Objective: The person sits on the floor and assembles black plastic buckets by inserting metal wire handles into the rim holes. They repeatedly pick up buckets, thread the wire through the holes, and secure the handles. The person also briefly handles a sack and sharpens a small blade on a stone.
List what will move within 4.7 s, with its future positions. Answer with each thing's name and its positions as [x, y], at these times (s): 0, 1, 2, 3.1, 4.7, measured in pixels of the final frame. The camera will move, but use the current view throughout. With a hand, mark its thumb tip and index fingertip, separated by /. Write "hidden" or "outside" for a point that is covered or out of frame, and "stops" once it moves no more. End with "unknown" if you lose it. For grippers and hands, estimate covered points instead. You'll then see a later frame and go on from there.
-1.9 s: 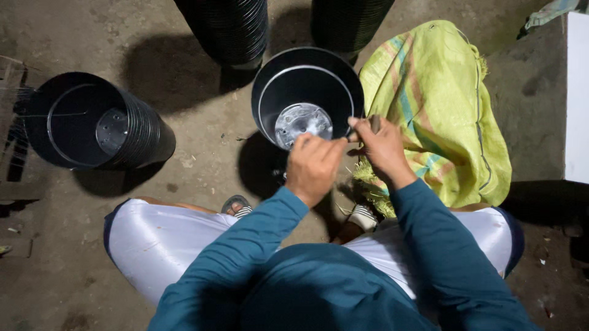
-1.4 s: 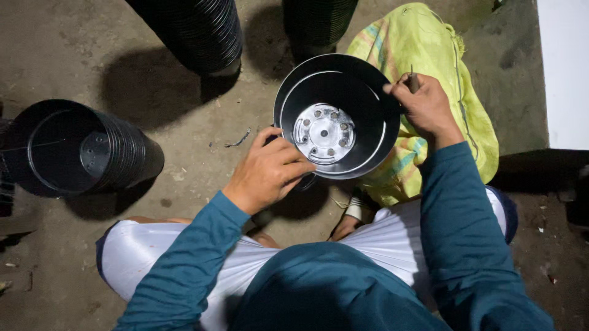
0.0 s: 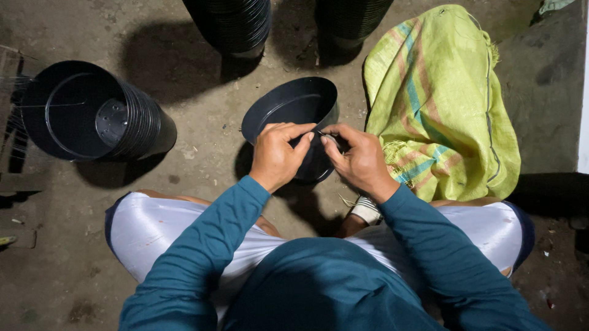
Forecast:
black plastic pot: [293, 120] [294, 101] [323, 120] [289, 121] hidden
small knife with wooden handle: [329, 139] [392, 107] [405, 95] [324, 146] [471, 97]
left hand: [311, 135]/[312, 127] [321, 146]/[326, 132] [317, 165]/[320, 158] [314, 151]/[317, 143] [415, 21]/outside
right hand: [324, 140]/[326, 132] [372, 107]/[373, 113] [387, 87]/[394, 99] [320, 153]/[327, 147] [460, 97]/[457, 93]

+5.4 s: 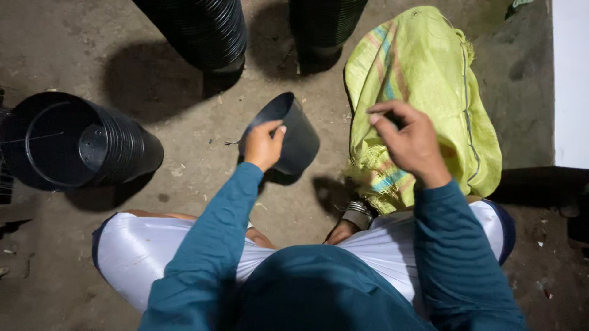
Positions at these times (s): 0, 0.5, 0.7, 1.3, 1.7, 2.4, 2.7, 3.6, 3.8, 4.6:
black plastic pot: [287, 136] [305, 140] [299, 140] [284, 132] [268, 101] [344, 127] [301, 134] [271, 134] [269, 134] [281, 138]
small knife with wooden handle: [387, 116] [324, 136] [323, 137] [319, 145] [353, 133] [418, 91] [381, 97] [312, 150] [310, 153] [354, 128]
left hand: [284, 127]/[282, 124] [304, 133]/[303, 124] [303, 134]/[302, 127] [307, 146]/[309, 137] [290, 136]/[293, 127] [299, 183]/[310, 175] [299, 148]/[298, 140] [296, 149]/[297, 142] [299, 153]/[300, 145] [320, 180]/[327, 161]
right hand: [372, 119]/[370, 112] [316, 136]/[319, 128] [318, 139]/[319, 130] [313, 148]/[319, 140] [344, 136]/[339, 132] [400, 99]/[405, 103] [376, 101]/[374, 99] [305, 154]/[309, 147] [302, 156]/[311, 150] [334, 133]/[341, 140]

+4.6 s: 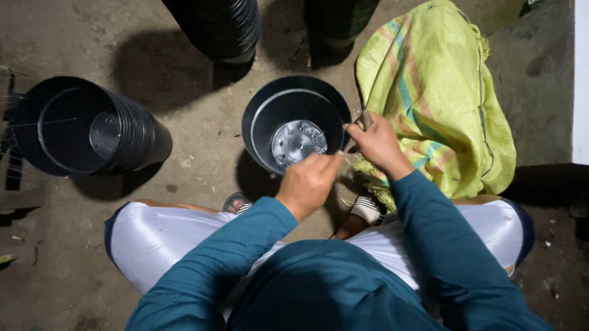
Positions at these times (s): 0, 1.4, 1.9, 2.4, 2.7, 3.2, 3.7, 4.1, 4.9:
black plastic pot: [296, 127] [298, 140] [295, 141] [289, 135] [299, 140] [302, 98] [329, 101] outside hidden
small knife with wooden handle: [366, 120] [339, 132] [322, 148] [355, 136] [376, 129] [413, 116] [395, 91] [437, 123] [588, 236]
left hand: [333, 170]/[341, 152] [304, 146]/[305, 140] [304, 146]/[304, 141] [311, 158]/[312, 151] [313, 157]/[315, 149] [303, 134]/[306, 126] [316, 131]/[317, 124] [369, 80]/[371, 68] outside
right hand: [346, 124]/[353, 132] [334, 136]/[334, 128] [317, 152]/[317, 141] [316, 162]/[323, 156] [323, 163]/[328, 152] [404, 123]/[401, 117] [390, 93]/[385, 93] [373, 149]/[382, 144] [570, 216]/[564, 224]

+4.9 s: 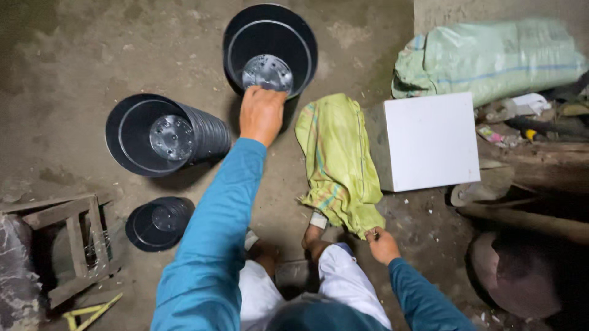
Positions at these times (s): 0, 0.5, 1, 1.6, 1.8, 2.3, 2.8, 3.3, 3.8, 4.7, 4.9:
black plastic pot: [270, 53] [262, 58] [255, 64] stops
small knife with wooden handle: [374, 235] [364, 204] [389, 126] hidden hidden hidden hidden hidden hidden hidden hidden
left hand: [282, 98]/[285, 95] [269, 116]/[265, 96] [279, 117]/[271, 99] [351, 37]/outside [363, 9]/outside outside outside outside outside outside outside
right hand: [365, 230]/[370, 231] [359, 207]/[360, 203] [384, 129]/[384, 123] [384, 9]/outside outside outside outside outside outside outside outside

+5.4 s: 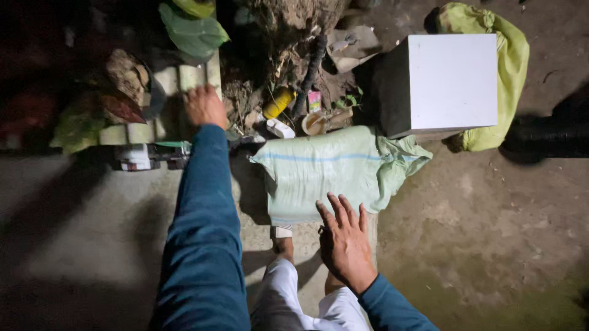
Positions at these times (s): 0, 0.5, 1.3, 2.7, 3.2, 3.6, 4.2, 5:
small knife with wooden handle: hidden [418, 262] outside outside outside outside outside hidden
left hand: [217, 96]/[211, 88] [395, 261]/[414, 252] outside outside outside outside outside outside
right hand: [323, 234]/[320, 202] [421, 271]/[427, 244] outside outside outside outside outside outside

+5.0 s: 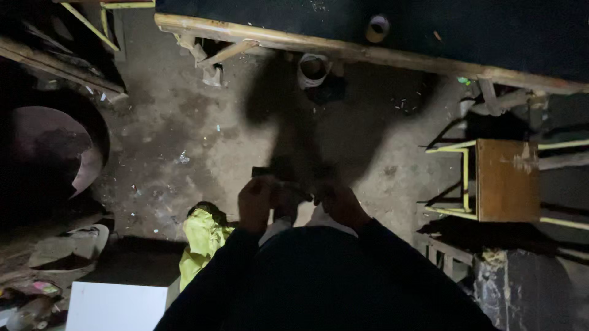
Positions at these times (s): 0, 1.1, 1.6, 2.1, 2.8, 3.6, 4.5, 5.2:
small knife with wooden handle: hidden [338, 97] [342, 113] [319, 146] [297, 148] [279, 140] [257, 154] [261, 158]
round brown sharpening disc: hidden hidden hidden [309, 64] [296, 90] [280, 121] [251, 168] [253, 166]
left hand: [271, 181]/[275, 179] [319, 100]/[321, 103] [324, 120]/[327, 120] [304, 153]/[306, 153] [284, 153]/[287, 153] [270, 151]/[270, 148] [249, 173]/[248, 167] [248, 175]/[250, 167]
right hand: [319, 196]/[315, 197] [406, 34]/[406, 37] [380, 66]/[380, 66] [322, 75]/[322, 73] [310, 70]/[306, 64] [283, 110]/[281, 110] [265, 149]/[261, 149] [266, 156]/[259, 156]

